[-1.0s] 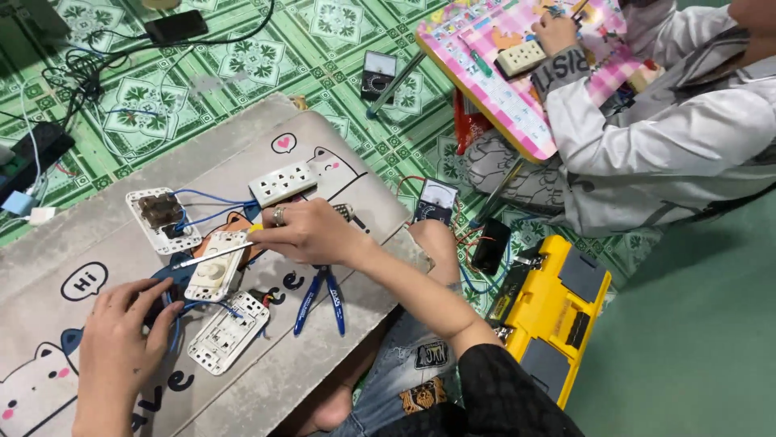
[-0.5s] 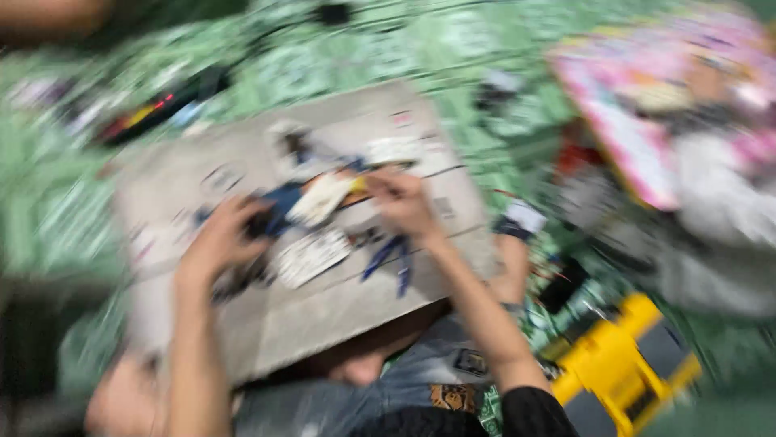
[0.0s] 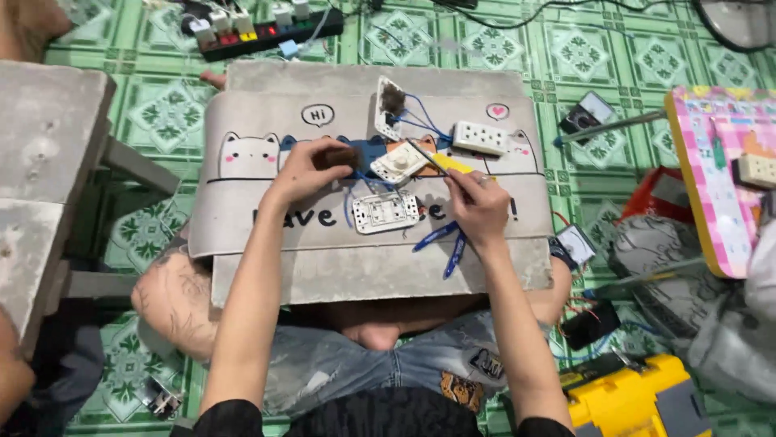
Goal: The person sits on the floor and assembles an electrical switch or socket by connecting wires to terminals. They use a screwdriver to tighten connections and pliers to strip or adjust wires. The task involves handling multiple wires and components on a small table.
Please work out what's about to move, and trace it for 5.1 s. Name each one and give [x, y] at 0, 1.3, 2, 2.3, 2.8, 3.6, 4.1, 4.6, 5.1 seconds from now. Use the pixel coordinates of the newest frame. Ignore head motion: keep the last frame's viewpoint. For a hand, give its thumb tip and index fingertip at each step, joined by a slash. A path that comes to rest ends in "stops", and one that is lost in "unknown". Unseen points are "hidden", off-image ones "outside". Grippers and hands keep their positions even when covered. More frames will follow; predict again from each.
screwdriver with red and black handle: [456, 178] [446, 193] [447, 197] [447, 197] [448, 199] [452, 200] stops
dark brown switch module: [341, 158] [360, 157] [361, 161] [362, 159] [363, 159] stops
left hand: [355, 174]/[355, 151] [366, 171]/[369, 140] [367, 174]/[369, 155] [369, 172]/[370, 154] [370, 171]/[372, 151] [375, 170]/[375, 154] stops
right hand: [448, 180]/[448, 178] [434, 188]/[435, 187] [431, 189]/[436, 193] [430, 190]/[434, 194] [431, 191]/[432, 190] stops

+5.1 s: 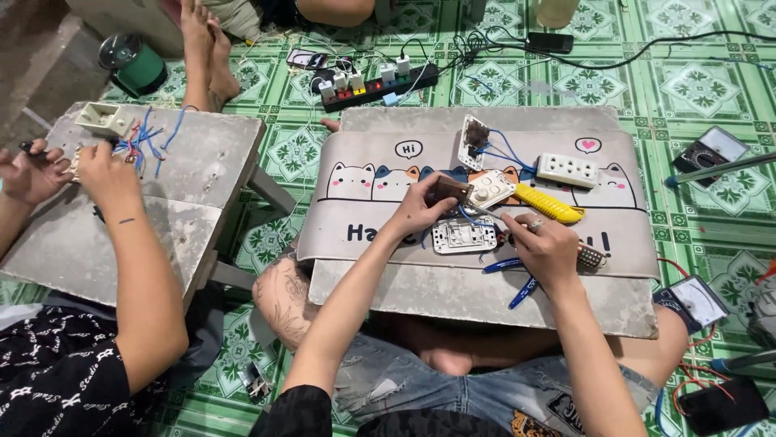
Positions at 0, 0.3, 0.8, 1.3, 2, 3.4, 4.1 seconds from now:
left hand: [460, 197]/[460, 185] [461, 198]/[462, 185] [463, 200]/[465, 187] [462, 200]/[465, 188] [456, 194]/[458, 181] [453, 193]/[452, 178] [455, 189]/[447, 174]
right hand: [514, 223]/[508, 219] [510, 222]/[508, 219] [509, 222]/[509, 222] [511, 222]/[509, 220] [510, 221]/[514, 220] [502, 207]/[505, 208] [472, 213]/[468, 208]

